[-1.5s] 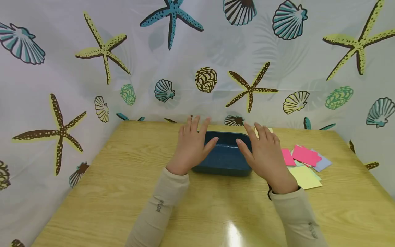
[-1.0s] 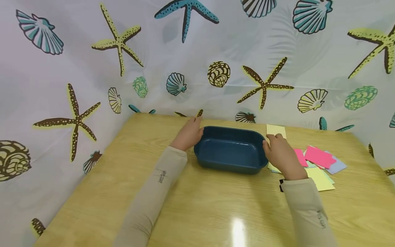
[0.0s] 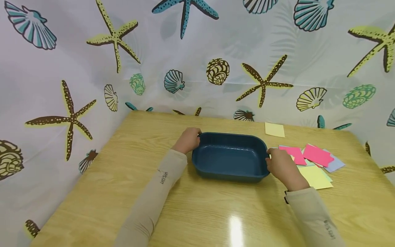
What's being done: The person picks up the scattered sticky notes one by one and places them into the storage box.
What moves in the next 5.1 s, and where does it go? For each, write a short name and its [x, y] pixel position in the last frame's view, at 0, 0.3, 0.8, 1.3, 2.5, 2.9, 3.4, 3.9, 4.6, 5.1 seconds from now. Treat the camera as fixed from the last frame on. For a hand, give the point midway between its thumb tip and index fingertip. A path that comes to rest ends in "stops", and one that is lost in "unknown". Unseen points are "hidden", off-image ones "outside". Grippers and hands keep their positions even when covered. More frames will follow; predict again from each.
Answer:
dark blue storage box: [231, 157] [231, 163] [231, 168] stops
yellow sticky note: [286, 158] [286, 158] [286, 158] [282, 160] [285, 149] [265, 142] [216, 162] [207, 170] stops
right hand: [265, 155] [266, 163] [271, 164] [279, 160] [281, 148] [259, 141] [213, 161] [204, 167] [204, 167] [258, 127]

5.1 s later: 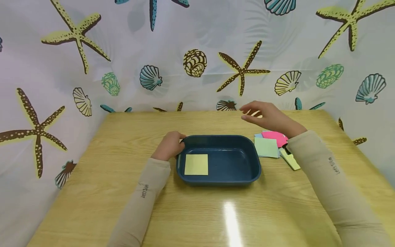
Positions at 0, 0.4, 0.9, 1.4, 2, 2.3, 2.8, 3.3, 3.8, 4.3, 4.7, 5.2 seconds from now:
light green sticky note: [267, 148] [267, 148] [266, 147] [265, 143] [248, 123] [219, 138] [198, 156] [195, 162] stops
right hand: [240, 117] [262, 138] [260, 147] [259, 144] [245, 128] [217, 142] [197, 159] [194, 163] [193, 165] [223, 137] [260, 148] [261, 149]

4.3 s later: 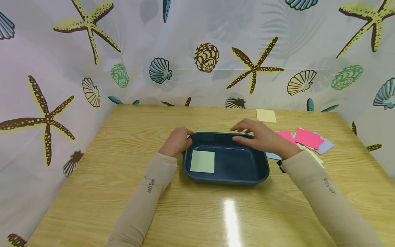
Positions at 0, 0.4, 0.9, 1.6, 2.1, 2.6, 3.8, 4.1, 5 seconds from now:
light blue sticky note: [275, 152] [275, 152] [275, 149] [275, 128] [228, 132] [203, 154] [201, 160] stops
right hand: [232, 135] [270, 148] [270, 150] [272, 129] [227, 134] [204, 153] [201, 162] [201, 162] [222, 143]

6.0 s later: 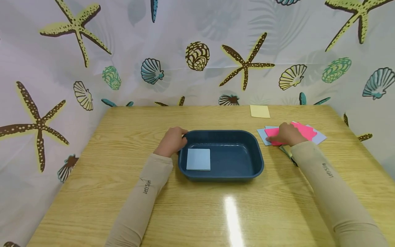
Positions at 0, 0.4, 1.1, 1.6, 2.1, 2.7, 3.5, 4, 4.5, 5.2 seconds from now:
bright pink sticky note: [278, 137] [278, 136] [273, 127] [241, 125] [207, 150] [196, 157] stops
right hand: [271, 137] [271, 137] [268, 130] [239, 122] [206, 149] [195, 157] [195, 158] [193, 158] [190, 158] [223, 126]

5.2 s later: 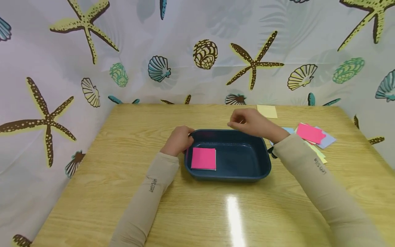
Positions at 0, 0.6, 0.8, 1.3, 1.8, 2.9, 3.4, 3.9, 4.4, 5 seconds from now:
bright pink sticky note: [310, 134] [309, 135] [308, 134] [307, 133] [307, 134] [288, 115] [235, 129] [205, 153] [201, 157] [202, 158]
right hand: [230, 126] [298, 124] [302, 129] [301, 130] [301, 130] [284, 116] [233, 130] [207, 153] [203, 155] [203, 158]

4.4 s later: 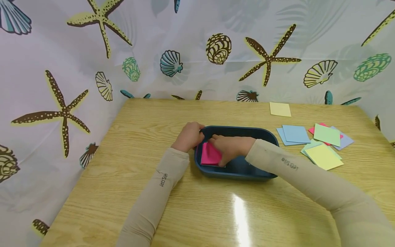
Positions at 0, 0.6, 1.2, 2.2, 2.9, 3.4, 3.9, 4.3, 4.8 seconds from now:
light green sticky note: [327, 134] [327, 134] [327, 134] [327, 134] [325, 133] [322, 125] [292, 106] [267, 111] [233, 132]
right hand: [214, 152] [213, 155] [213, 156] [317, 131] [316, 133] [315, 127] [290, 115] [268, 115] [235, 133]

